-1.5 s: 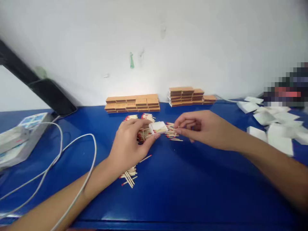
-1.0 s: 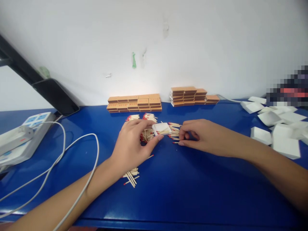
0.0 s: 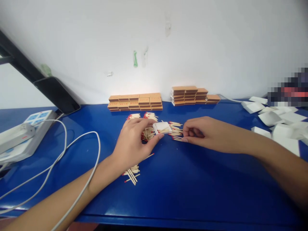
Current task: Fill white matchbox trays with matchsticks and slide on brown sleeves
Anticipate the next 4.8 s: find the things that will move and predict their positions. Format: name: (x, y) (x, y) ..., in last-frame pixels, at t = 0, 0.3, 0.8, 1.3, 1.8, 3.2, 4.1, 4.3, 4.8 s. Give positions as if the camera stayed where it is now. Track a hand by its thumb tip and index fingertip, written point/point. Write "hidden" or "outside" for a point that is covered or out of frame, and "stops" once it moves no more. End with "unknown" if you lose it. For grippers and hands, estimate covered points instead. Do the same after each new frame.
white matchbox tray: (162, 128) (164, 130) (163, 128) (163, 129) (164, 130) (164, 130) (168, 135) (171, 138) (165, 130)
small bunch of red-tipped matchsticks: (179, 139) (178, 142) (178, 141) (177, 141) (177, 143) (177, 140) (172, 135) (172, 136) (167, 131)
left hand: (162, 135)/(157, 124) (163, 136)/(158, 125) (162, 135)/(157, 124) (162, 135)/(158, 124) (163, 136)/(158, 125) (164, 137)/(159, 125) (168, 142)/(165, 130) (170, 146)/(168, 132) (165, 138)/(160, 125)
right hand: (181, 140)/(189, 141) (181, 143)/(188, 143) (180, 139)/(185, 143) (179, 138)/(185, 142) (177, 141)/(183, 145) (178, 139)/(183, 142) (176, 135)/(177, 134) (173, 136)/(176, 135) (180, 128)/(178, 129)

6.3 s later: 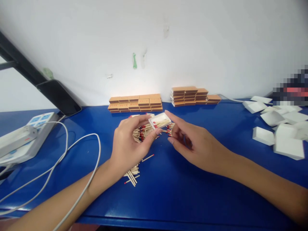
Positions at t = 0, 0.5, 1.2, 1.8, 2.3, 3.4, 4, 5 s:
white matchbox tray: (160, 121) (158, 122) (160, 124) (154, 119) (151, 118) (154, 120) (156, 121) (158, 125)
small bunch of red-tipped matchsticks: hidden (175, 135) (173, 137) (171, 139) (167, 112) (163, 120) (163, 122) (159, 126)
left hand: (159, 129)/(151, 118) (158, 130)/(152, 121) (157, 131)/(154, 119) (152, 126)/(150, 113) (150, 124)/(147, 115) (152, 127)/(151, 115) (153, 128)/(151, 116) (156, 133)/(153, 119)
right hand: (172, 138)/(165, 111) (178, 137)/(173, 137) (175, 135)/(178, 139) (172, 136)/(175, 139) (169, 109)/(172, 113) (170, 116)/(169, 120) (168, 120)/(168, 123) (165, 125)/(165, 127)

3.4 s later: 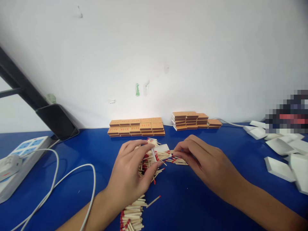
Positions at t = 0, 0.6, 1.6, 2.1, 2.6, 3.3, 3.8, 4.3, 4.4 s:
white matchbox tray: (161, 153) (163, 154) (166, 160) (166, 160) (166, 161) (166, 158) (166, 160) (163, 154) (166, 160)
small bunch of red-tipped matchsticks: (171, 153) (171, 156) (167, 161) (167, 162) (167, 162) (171, 157) (170, 158) (171, 159) (172, 160)
left hand: (159, 161)/(157, 147) (160, 163)/(158, 149) (163, 170)/(160, 153) (164, 170)/(161, 154) (164, 171)/(162, 154) (163, 167)/(161, 152) (163, 169)/(161, 152) (161, 164)/(157, 149) (163, 167)/(160, 152)
right hand: (178, 150)/(177, 153) (177, 155)/(177, 158) (174, 161)/(174, 162) (174, 161)/(173, 163) (174, 161)/(173, 164) (178, 155)/(177, 156) (177, 157)/(176, 158) (175, 157)/(175, 158) (174, 159)/(175, 160)

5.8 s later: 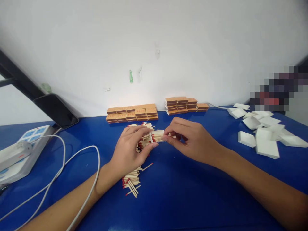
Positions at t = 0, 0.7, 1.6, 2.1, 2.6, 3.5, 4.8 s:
right hand: (164, 137)/(165, 137) (174, 134)/(175, 132) (175, 134)/(178, 135) (179, 131)/(182, 132) (173, 134)/(177, 137) (173, 137)/(178, 140) (177, 133)/(178, 133)

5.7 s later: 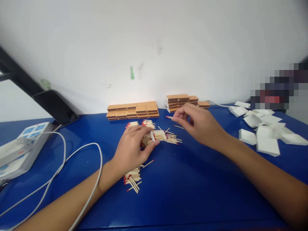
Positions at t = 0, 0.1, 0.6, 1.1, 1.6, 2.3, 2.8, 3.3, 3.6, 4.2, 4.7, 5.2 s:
white matchbox tray: (158, 135) (157, 134) (144, 118) (151, 126) (153, 130) (160, 138) stops
red-tipped matchstick: (170, 117) (167, 130) hidden hidden hidden hidden hidden hidden hidden hidden hidden hidden
few red-tipped matchsticks: hidden hidden hidden hidden (171, 133) (163, 135) (162, 131) (165, 123) (164, 123) (163, 127) (162, 130) (162, 131)
left hand: (158, 142)/(155, 130) (158, 141)/(154, 130) (145, 125)/(138, 117) (151, 132)/(145, 124) (153, 135)/(148, 127) (160, 144)/(156, 132) (160, 144)/(157, 133) (159, 142)/(156, 130) stops
right hand: (174, 118)/(176, 120) (172, 121)/(174, 123) (173, 122)/(172, 124) (173, 136)/(177, 136) (172, 133)/(176, 136) (164, 136)/(167, 139) (163, 134)/(166, 137) (164, 128)/(168, 131) (163, 128)/(167, 131) (162, 133)/(167, 133) stops

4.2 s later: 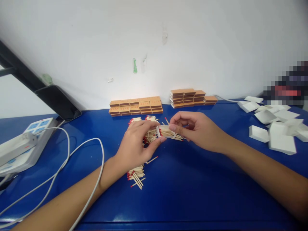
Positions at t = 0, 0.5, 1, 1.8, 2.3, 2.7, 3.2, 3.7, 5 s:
white matchbox tray: (165, 132) (165, 132) (165, 131) (155, 120) (158, 124) (159, 125) (160, 127) (163, 130) (159, 125)
red-tipped matchstick: hidden hidden hidden hidden hidden (175, 127) (168, 123) (166, 128) hidden
left hand: (165, 139)/(161, 125) (164, 138)/(160, 125) (164, 138)/(160, 125) (155, 126)/(149, 117) (158, 130)/(152, 120) (159, 131)/(153, 121) (161, 133)/(156, 123) (163, 137)/(159, 127) (159, 131)/(154, 121)
right hand: (167, 128)/(171, 129) (168, 128)/(172, 130) (168, 128)/(172, 130) (180, 133)/(183, 136) (176, 137)/(180, 140) (178, 128)/(180, 131) (170, 127)/(173, 130) (169, 129)/(171, 132) (173, 139)/(177, 141)

